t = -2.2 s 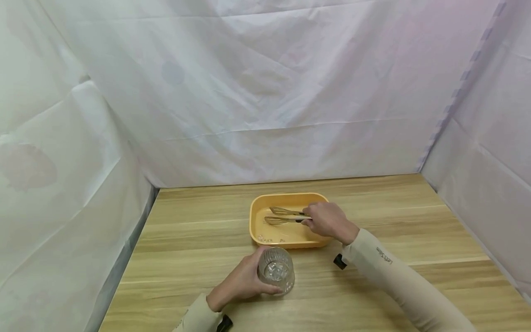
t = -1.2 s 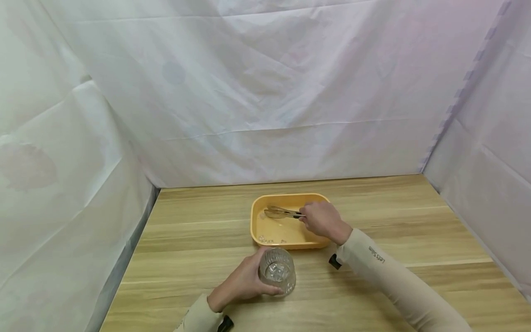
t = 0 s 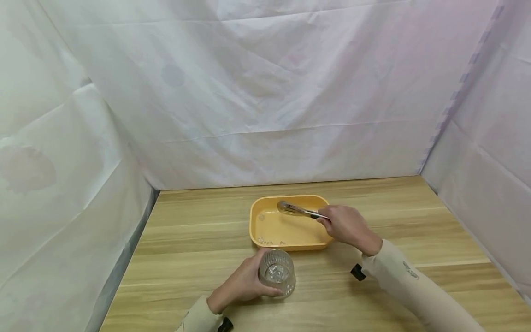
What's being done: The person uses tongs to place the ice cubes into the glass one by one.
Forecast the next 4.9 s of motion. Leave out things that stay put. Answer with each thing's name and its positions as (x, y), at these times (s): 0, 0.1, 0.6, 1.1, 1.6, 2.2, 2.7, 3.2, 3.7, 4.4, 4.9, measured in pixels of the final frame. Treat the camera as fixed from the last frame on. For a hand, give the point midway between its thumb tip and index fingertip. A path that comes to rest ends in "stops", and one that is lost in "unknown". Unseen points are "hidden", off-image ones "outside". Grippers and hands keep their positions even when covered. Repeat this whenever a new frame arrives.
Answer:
metal tongs with black grips: (312, 214) (313, 214) (315, 216) (313, 225) (313, 242) (312, 261) (313, 261) (314, 249) (314, 224) (305, 213) (300, 214)
clear ice cube: (282, 206) (282, 206) (282, 208) (275, 218) (271, 235) (271, 255) hidden hidden hidden hidden hidden
right hand: (322, 225) (323, 225) (329, 228) (331, 238) (328, 253) (326, 270) (325, 268) (326, 254) (325, 231) (314, 222) (308, 221)

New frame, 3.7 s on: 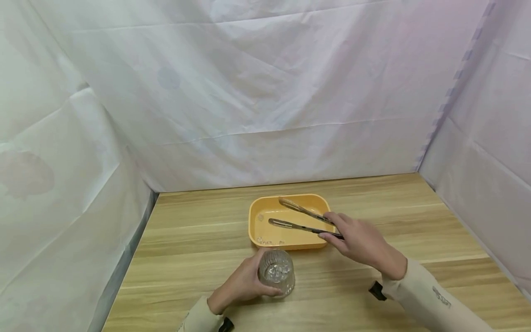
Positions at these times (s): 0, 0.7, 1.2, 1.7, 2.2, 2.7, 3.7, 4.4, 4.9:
metal tongs with black grips: (312, 222) (303, 212) (298, 213) (294, 216) (294, 217) (291, 219) (293, 216) (301, 213) (305, 211)
clear ice cube: (261, 218) (261, 218) (261, 218) (261, 217) (261, 216) (262, 215) (263, 212) (271, 206) (273, 204)
right hand: (323, 229) (312, 220) (307, 220) (302, 223) (301, 223) (297, 225) (302, 223) (309, 220) (316, 219)

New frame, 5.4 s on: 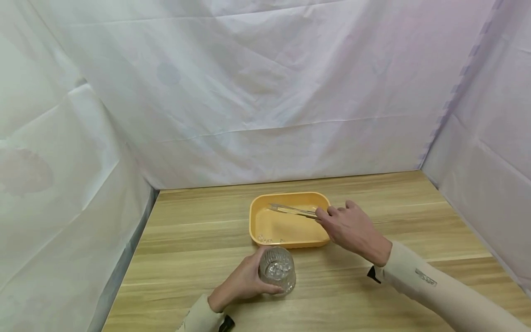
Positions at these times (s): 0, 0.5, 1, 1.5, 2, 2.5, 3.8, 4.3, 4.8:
metal tongs with black grips: (309, 214) (313, 221) (315, 240) (315, 253) (315, 255) (315, 258) (318, 229) (312, 220) (305, 221)
clear ice cube: (274, 207) (275, 215) (276, 234) (275, 248) (274, 252) (274, 255) hidden hidden hidden
right hand: (324, 222) (329, 230) (334, 249) (334, 262) (331, 265) (329, 265) (329, 237) (319, 227) (311, 226)

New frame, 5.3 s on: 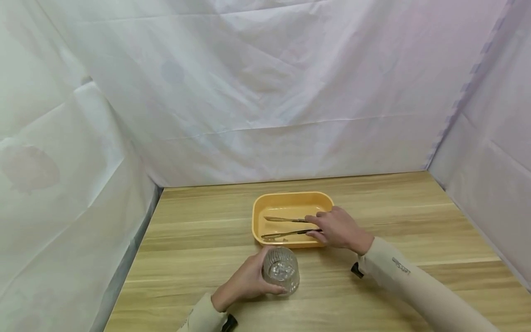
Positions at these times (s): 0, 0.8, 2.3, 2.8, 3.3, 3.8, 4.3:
metal tongs with black grips: (302, 226) (297, 225) (293, 224) (299, 223) (303, 220) (310, 215) (316, 212)
clear ice cube: hidden hidden (263, 221) (268, 220) (271, 214) (277, 209) (282, 203)
right hand: (308, 229) (304, 231) (302, 232) (308, 231) (312, 227) (320, 224) (325, 221)

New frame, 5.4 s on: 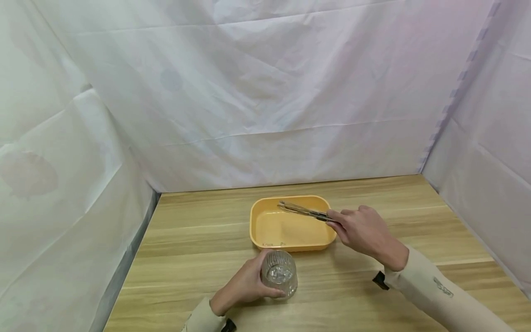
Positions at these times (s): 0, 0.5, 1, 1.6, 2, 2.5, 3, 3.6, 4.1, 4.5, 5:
metal tongs with black grips: (319, 216) (319, 220) (319, 231) (319, 243) (319, 248) (320, 251) (322, 246) (324, 235) (326, 227) (323, 227) (315, 227)
clear ice cube: (282, 206) (279, 210) (275, 223) (274, 239) (274, 245) (275, 251) hidden hidden hidden hidden hidden
right hand: (330, 224) (333, 230) (333, 241) (333, 251) (333, 255) (334, 260) (335, 254) (336, 242) (336, 234) (331, 233) (322, 232)

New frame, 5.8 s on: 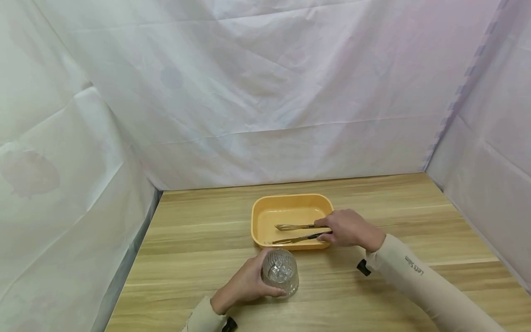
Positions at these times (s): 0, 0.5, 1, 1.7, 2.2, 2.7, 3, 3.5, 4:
metal tongs with black grips: (312, 231) (310, 228) (314, 228) (317, 226) (317, 225) (316, 224) stops
clear ice cube: hidden hidden hidden (286, 225) (285, 222) (284, 220) (284, 219) (283, 216) (281, 214)
right hand: (319, 238) (320, 237) (323, 237) (329, 234) (329, 234) stops

